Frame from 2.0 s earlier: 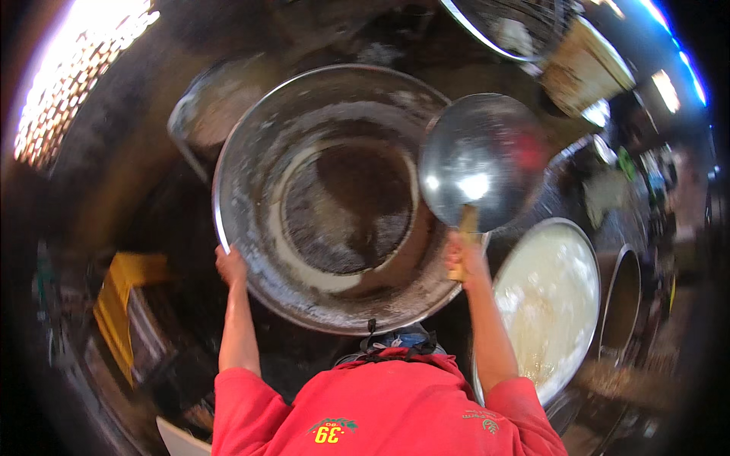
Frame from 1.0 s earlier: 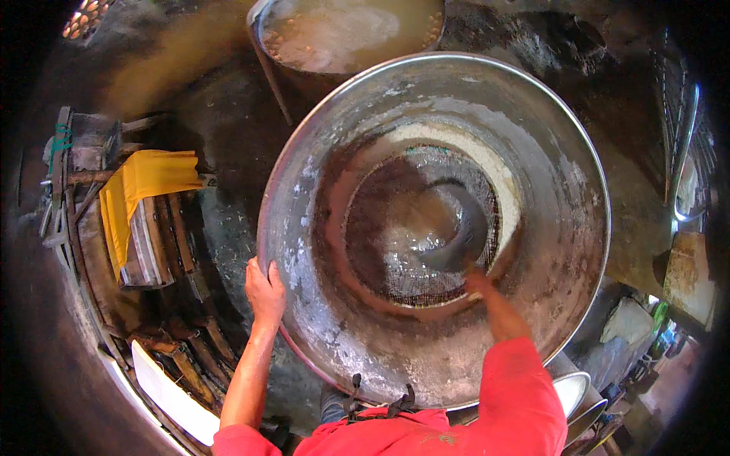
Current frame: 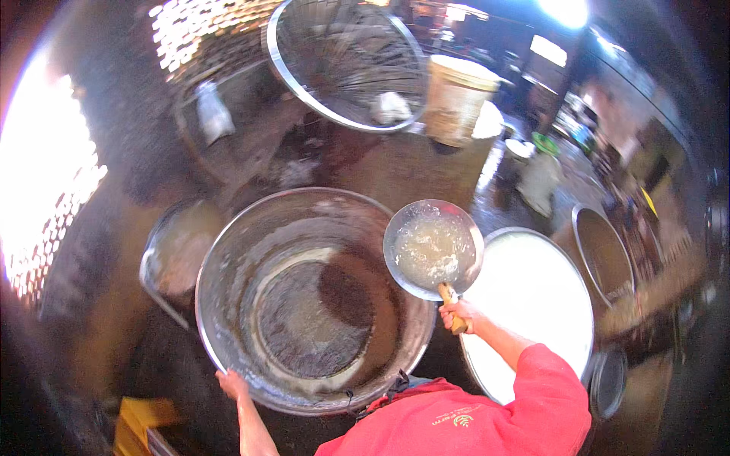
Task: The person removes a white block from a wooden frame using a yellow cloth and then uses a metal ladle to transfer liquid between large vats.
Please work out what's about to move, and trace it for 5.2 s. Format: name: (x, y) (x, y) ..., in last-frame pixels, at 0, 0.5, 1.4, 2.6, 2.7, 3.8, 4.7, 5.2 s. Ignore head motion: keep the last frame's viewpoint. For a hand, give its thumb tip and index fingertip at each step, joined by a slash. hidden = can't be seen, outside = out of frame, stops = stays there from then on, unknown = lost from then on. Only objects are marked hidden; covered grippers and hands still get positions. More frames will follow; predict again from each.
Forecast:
metal ladle with wooden handle: (433, 251) (525, 318) (557, 367) (509, 314) (507, 316) (534, 367) (567, 348) (568, 299)
right hand: (439, 309)/(442, 310) (512, 360)/(515, 360) (520, 399)/(523, 400) (469, 288)/(465, 295) (471, 291)/(468, 297) (517, 343)/(516, 347) (546, 335)/(544, 335) (545, 304)/(544, 306)

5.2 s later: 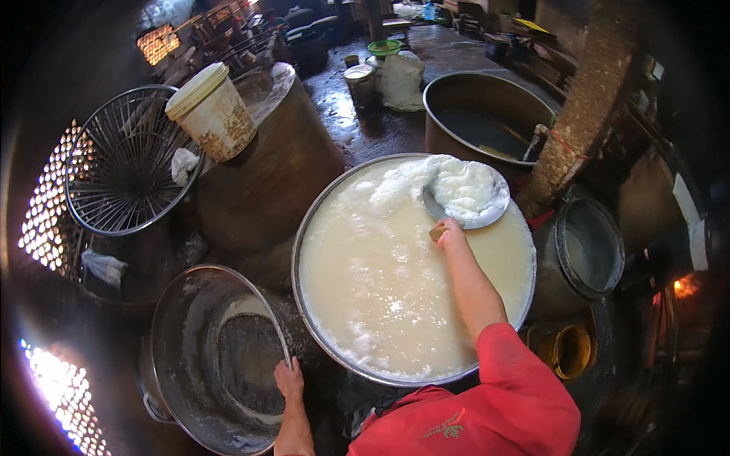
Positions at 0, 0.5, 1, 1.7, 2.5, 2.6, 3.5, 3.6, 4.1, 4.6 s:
metal ladle with wooden handle: (463, 196) (399, 195) (349, 246) (401, 340) (489, 436) (494, 434) (375, 344) (377, 348) (422, 330) (481, 314)
left hand: (296, 359)/(288, 363) (297, 362)/(289, 366) (297, 360)/(291, 364) (298, 355)/(292, 355) (303, 353)/(298, 348) (303, 354)/(298, 349) (300, 357)/(289, 349) stops
right hand: (437, 222)/(439, 223) (393, 230)/(395, 229) (369, 287)/(371, 287) (425, 388)/(427, 386) (480, 452)/(477, 454) (484, 452)/(480, 452) (330, 388)/(325, 383) (332, 387)/(326, 383) (380, 366)/(379, 369) (446, 336)/(448, 336)

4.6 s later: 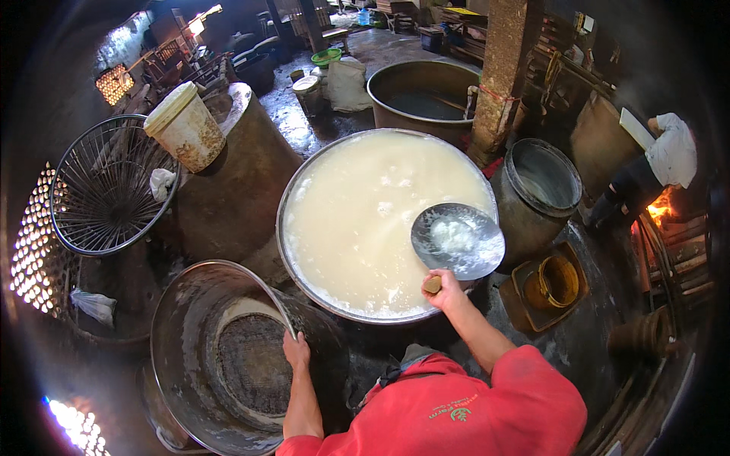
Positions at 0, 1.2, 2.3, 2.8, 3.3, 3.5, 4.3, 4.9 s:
metal ladle with wooden handle: (456, 243) (336, 223) (453, 220) (447, 178) (387, 157) (365, 159) (324, 223) (366, 267)
right hand: (431, 270)/(433, 272) (336, 254)/(339, 255) (423, 232)/(424, 233) (421, 193)/(422, 194) (379, 182)/(382, 182) (363, 185)/(365, 185) (350, 254)/(352, 252) (421, 290)/(419, 286)

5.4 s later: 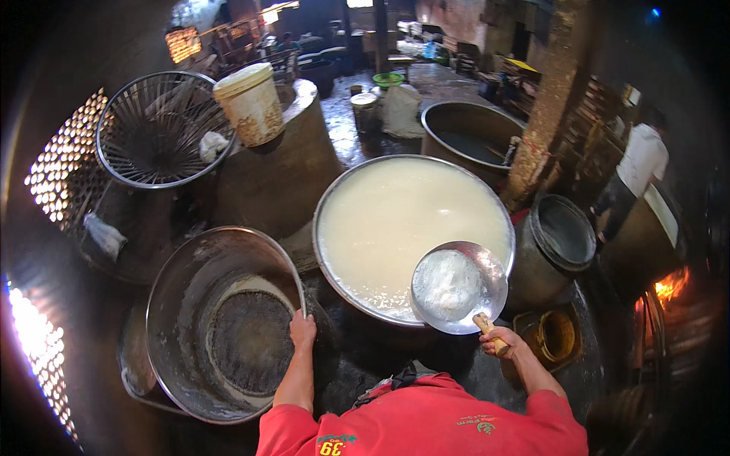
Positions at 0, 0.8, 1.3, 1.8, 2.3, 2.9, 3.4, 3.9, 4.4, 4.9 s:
metal ladle with wooden handle: (459, 288) (508, 381) (411, 254) (264, 261) (229, 349) (259, 301) (272, 349) (216, 301) (379, 244) (427, 254)
left hand: (311, 317)/(303, 312) (310, 316)/(302, 313) (309, 328)/(300, 318) (276, 379)/(269, 375) (255, 441)/(254, 442) (226, 428)/(235, 430) (224, 428)/(235, 430) (222, 426)/(228, 428) (252, 419)/(258, 424) (254, 370)/(236, 375)
right hand: (487, 337)/(483, 332) (483, 411)/(475, 404) (400, 310)/(395, 310) (311, 325)/(301, 324) (276, 381)/(278, 378) (287, 302)/(287, 288) (301, 362)/(302, 361) (247, 347)/(250, 342) (414, 284)/(418, 282) (430, 298)/(433, 297)

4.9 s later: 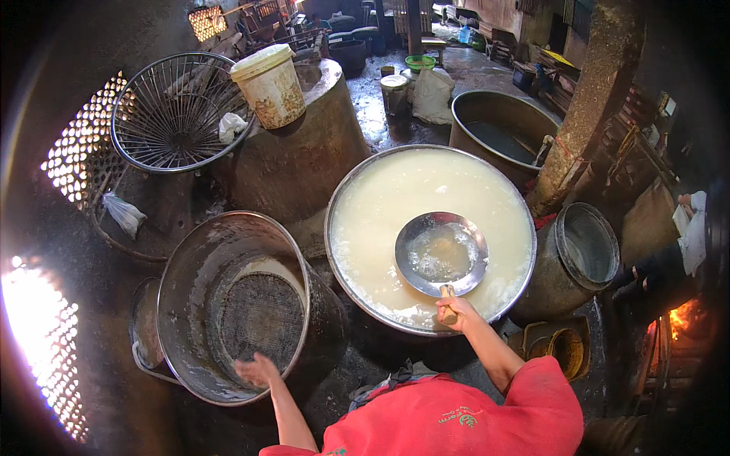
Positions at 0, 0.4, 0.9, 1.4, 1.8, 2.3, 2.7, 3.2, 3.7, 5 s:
metal ladle with wooden handle: (441, 255) (418, 266) (443, 294) (498, 266) (494, 215) (437, 188) (393, 203) (392, 251) (441, 276) (430, 215)
left hand: (255, 356)/(237, 359) (306, 319)/(298, 312) (302, 316)/(303, 320) (297, 319)/(297, 327) (292, 324)/(290, 332) (292, 325)/(290, 332) (293, 323)/(292, 329) (299, 318)/(300, 323) (301, 317)/(303, 323) (293, 323)/(293, 327)
right hand: (439, 303)/(443, 302) (402, 297)/(408, 297) (442, 324)/(444, 327) (491, 307)/(495, 307) (484, 257)/(486, 257) (428, 222)/(431, 222) (383, 235)/(386, 235) (378, 284)/(381, 288) (422, 307)/(425, 310) (424, 240)/(425, 242)

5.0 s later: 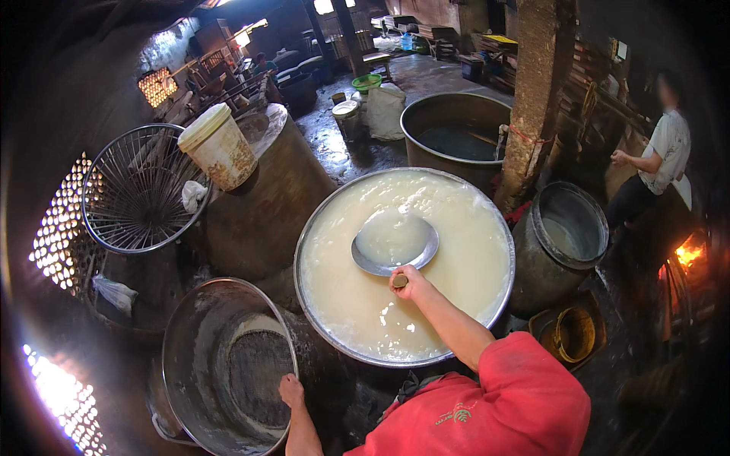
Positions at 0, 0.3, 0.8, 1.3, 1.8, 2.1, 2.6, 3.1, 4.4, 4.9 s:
metal ladle with wooden handle: (395, 245) (390, 273) (475, 285) (513, 162) (343, 285) (275, 343) (347, 331) (556, 337) (642, 289) (571, 225)
left hand: (289, 376)/(291, 379) (295, 371)/(298, 374) (298, 369)/(306, 374) (298, 369)/(303, 372) (294, 372)/(297, 373) (300, 372)/(298, 368) (307, 372)/(299, 369) (300, 377)/(293, 371) (551, 266)/(553, 269) (527, 252)/(529, 255)
right hand: (394, 271)/(397, 273) (409, 294)/(412, 295) (506, 306)/(507, 303) (516, 237)/(523, 232) (357, 342)/(364, 344) (317, 404)/(319, 401) (365, 402)/(371, 401) (520, 390)/(521, 395) (617, 330)/(617, 336) (596, 255)/(597, 254)

